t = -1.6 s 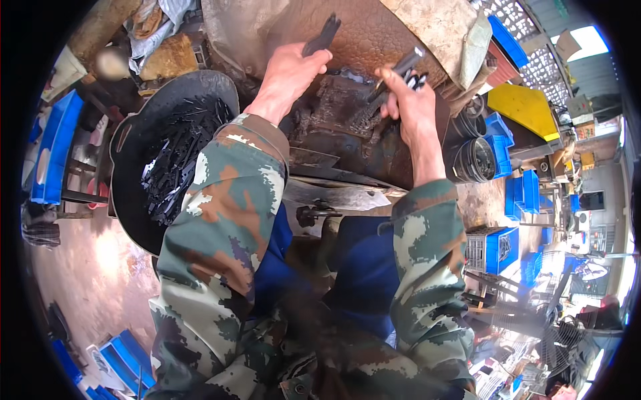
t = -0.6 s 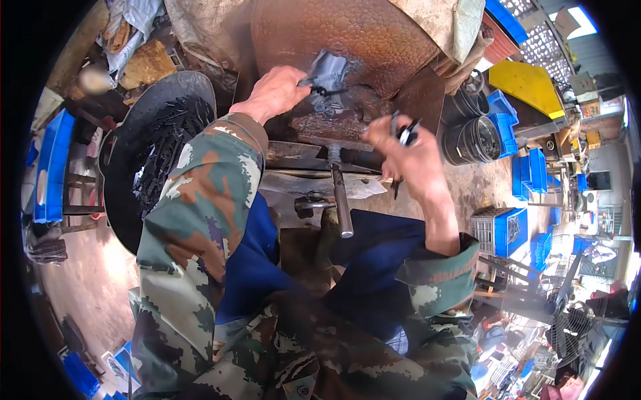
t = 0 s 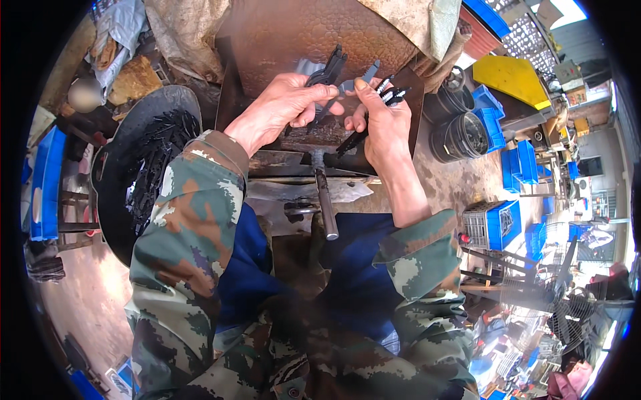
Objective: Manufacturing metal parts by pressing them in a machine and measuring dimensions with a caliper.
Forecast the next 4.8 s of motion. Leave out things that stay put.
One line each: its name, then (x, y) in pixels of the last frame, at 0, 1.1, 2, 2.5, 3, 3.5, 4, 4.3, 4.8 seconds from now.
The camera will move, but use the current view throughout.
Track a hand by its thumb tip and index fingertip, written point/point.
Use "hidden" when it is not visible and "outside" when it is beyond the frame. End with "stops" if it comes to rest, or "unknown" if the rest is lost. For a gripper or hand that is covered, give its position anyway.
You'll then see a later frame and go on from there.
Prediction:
hinged metal clamp with lever handle: (324, 188) (324, 188) (322, 197) (342, 89) (338, 41) (340, 36) stops
thick stack of dark metal blades: (371, 120) (376, 139) (335, 199) (359, 117) (355, 66) (352, 68) (353, 79) (363, 79) (369, 103)
small bunch of black metal blanks: (329, 70) (306, 108) (285, 73) (260, 33) (254, 29) (251, 35) (310, 45) (300, 50) (363, 55)
left hand: (333, 89)/(334, 96) (294, 112)/(295, 106) (274, 88)/(270, 86) (265, 46)/(271, 53) (265, 36)/(272, 47) (259, 48)/(270, 49) (316, 59)/(328, 63) (310, 58)/(322, 60) (380, 74)/(375, 81)
right hand: (362, 81)/(361, 86) (393, 97)/(382, 104) (334, 206)/(318, 188) (330, 91)/(335, 87) (334, 37)/(339, 42) (337, 33)/(339, 39) (368, 50)/(363, 49) (373, 47)/(371, 53) (347, 117)/(347, 109)

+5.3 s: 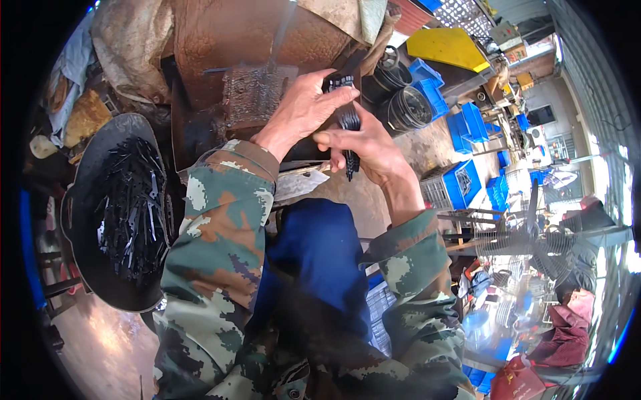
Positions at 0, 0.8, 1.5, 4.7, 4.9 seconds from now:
thick stack of dark metal blades: (348, 120) (414, 182) (429, 286) (388, 347) hidden
small bunch of black metal blanks: (347, 68) (360, 79) (369, 87) hidden (287, 50)
left hand: (357, 90)/(350, 91) (389, 110)/(387, 111) (362, 96)/(365, 102) (271, 71)/(283, 64) (279, 70)/(286, 68)
right hand: (325, 133)/(328, 125) (417, 197)/(409, 201) (432, 293)/(434, 294) (401, 357)/(406, 354) (438, 332)/(444, 326)

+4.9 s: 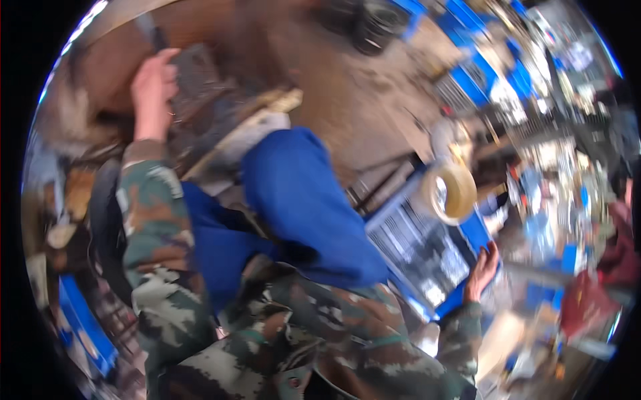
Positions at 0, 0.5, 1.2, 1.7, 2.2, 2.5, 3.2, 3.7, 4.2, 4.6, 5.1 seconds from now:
hinged metal clamp with lever handle: hidden (147, 43) (162, 25) (158, 24) (162, 25) (164, 23) (175, 82) (201, 141) stops
small bunch of black metal blanks: (160, 40) (117, 73) (133, 48) (142, 45) (148, 42) (148, 44) (149, 64) (176, 95) (163, 74) (155, 75) (180, 95)
single dark metal blade: hidden hidden hidden hidden hidden hidden hidden hidden (184, 89) (191, 56) (197, 69)
left hand: (164, 58)/(172, 51) (125, 80)/(136, 74) (137, 61)/(149, 58) (148, 56)/(157, 57) (151, 51)/(161, 54) (152, 52)/(160, 54) (156, 69)/(160, 76) (172, 106)/(170, 106) (171, 84)/(175, 89) (163, 78)/(175, 82) (174, 106)/(181, 105)
right hand: (484, 250)/(490, 240) (217, 30)/(220, 16) (173, 23)/(183, 21) (171, 24)/(179, 20) (176, 22)/(183, 18) (177, 22)/(183, 18) (190, 97)/(183, 85) (224, 116)/(206, 117) (191, 65)/(194, 61) (191, 55)/(187, 55) (198, 56)/(196, 59)

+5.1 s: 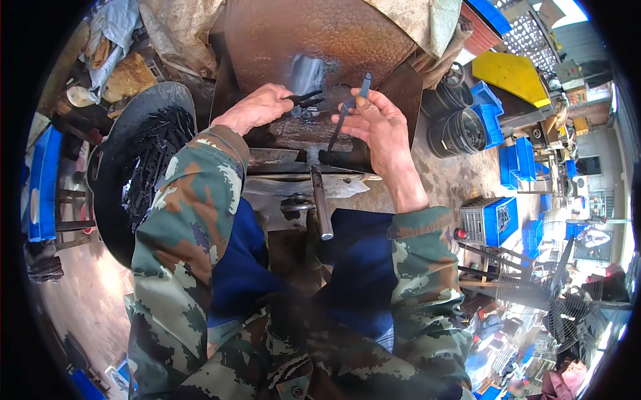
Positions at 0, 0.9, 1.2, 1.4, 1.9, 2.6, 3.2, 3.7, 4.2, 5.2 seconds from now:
hinged metal clamp with lever handle: (319, 190) (324, 193) (321, 194) (339, 158) (352, 38) (356, 39) (350, 38) stops
small bunch of black metal blanks: (304, 99) (292, 78) (291, 70) (302, 54) (333, 43) (252, 41) hidden hidden hidden hidden
single dark metal blade: (350, 105) hidden hidden hidden (374, 41) (377, 35) (371, 36) stops
left hand: (292, 105)/(297, 107) (276, 87)/(272, 91) (279, 80)/(275, 83) (286, 67)/(282, 67) (325, 54)/(323, 60) (253, 54)/(257, 61) (173, 147)/(165, 144) (149, 146)/(146, 150) (165, 165)/(173, 163) (177, 168)/(172, 159)
right hand: (365, 99)/(357, 95) (344, 188)/(325, 174) (340, 196)/(318, 181) (335, 158)/(330, 136) (353, 40)/(353, 40) (352, 32)/(355, 32) (347, 31)/(351, 31) stops

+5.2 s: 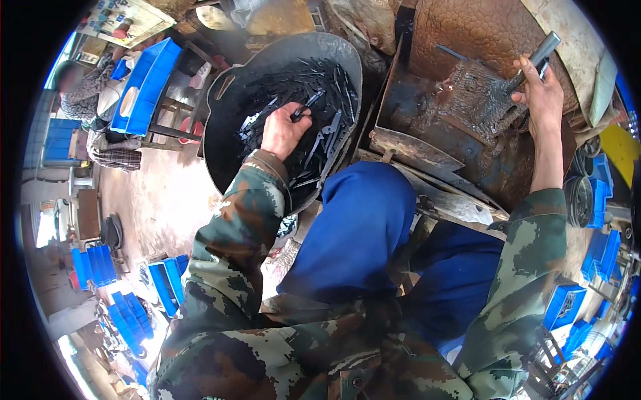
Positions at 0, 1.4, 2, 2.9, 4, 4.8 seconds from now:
hinged metal clamp with lever handle: (527, 68) (528, 63) (534, 64) (539, 65) (537, 66) (541, 105)
handful of black metal blanks: (306, 106) (431, 58) (516, 52) (526, 55) (524, 65) (521, 61)
single dark metal blade: (541, 72) (538, 69) (545, 75) (549, 77) (545, 77) (552, 117)
left hand: (310, 123)/(306, 112) (425, 76)/(427, 73) (515, 71)/(512, 77) (521, 68)/(512, 80) (525, 77)/(518, 82) (518, 80)/(507, 77)
right hand: (522, 56)/(520, 57) (520, 56)/(518, 56) (531, 66)/(527, 65) (535, 66)/(533, 65) (535, 78)/(533, 67) (525, 101)/(524, 96)

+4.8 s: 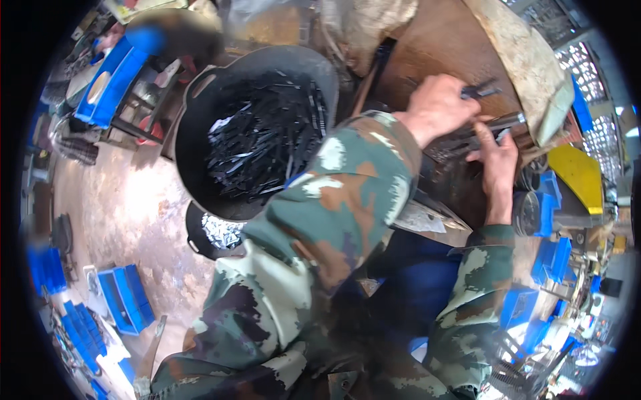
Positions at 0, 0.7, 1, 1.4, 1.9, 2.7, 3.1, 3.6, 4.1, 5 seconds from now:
hinged metal clamp with lever handle: (491, 127) (425, 212) (425, 212) (425, 212) (425, 212) (425, 212) (425, 209) (452, 194) (484, 99) (474, 83)
handful of black metal blanks: (479, 91) (422, 123) (423, 115) (453, 103) (430, 107) (427, 122) (421, 100) (428, 86) (416, 71) (416, 75)
single dark metal blade: (500, 136) (456, 194) (477, 160) (477, 158) (481, 162) (482, 184) (442, 210) hidden hidden hidden
single dark metal blade: hidden hidden hidden (463, 124) (464, 148) (477, 181) hidden hidden hidden hidden
left hand: (474, 107)/(464, 104) (410, 127)/(405, 119) (411, 123)/(407, 121) (454, 125)/(450, 129) (420, 112)/(417, 119) (418, 128)/(413, 121) (411, 112)/(401, 110) (422, 94)/(415, 93) (412, 82)/(405, 89) (408, 88)/(402, 86)
right hand: (477, 124)/(477, 119) (445, 194)/(440, 185) (465, 157)/(460, 152) (478, 135)/(471, 129) (478, 141)/(471, 138) (495, 156)/(483, 156) (439, 210)/(433, 197) (439, 195)/(443, 179) (470, 98)/(473, 94) (462, 83)/(466, 80)

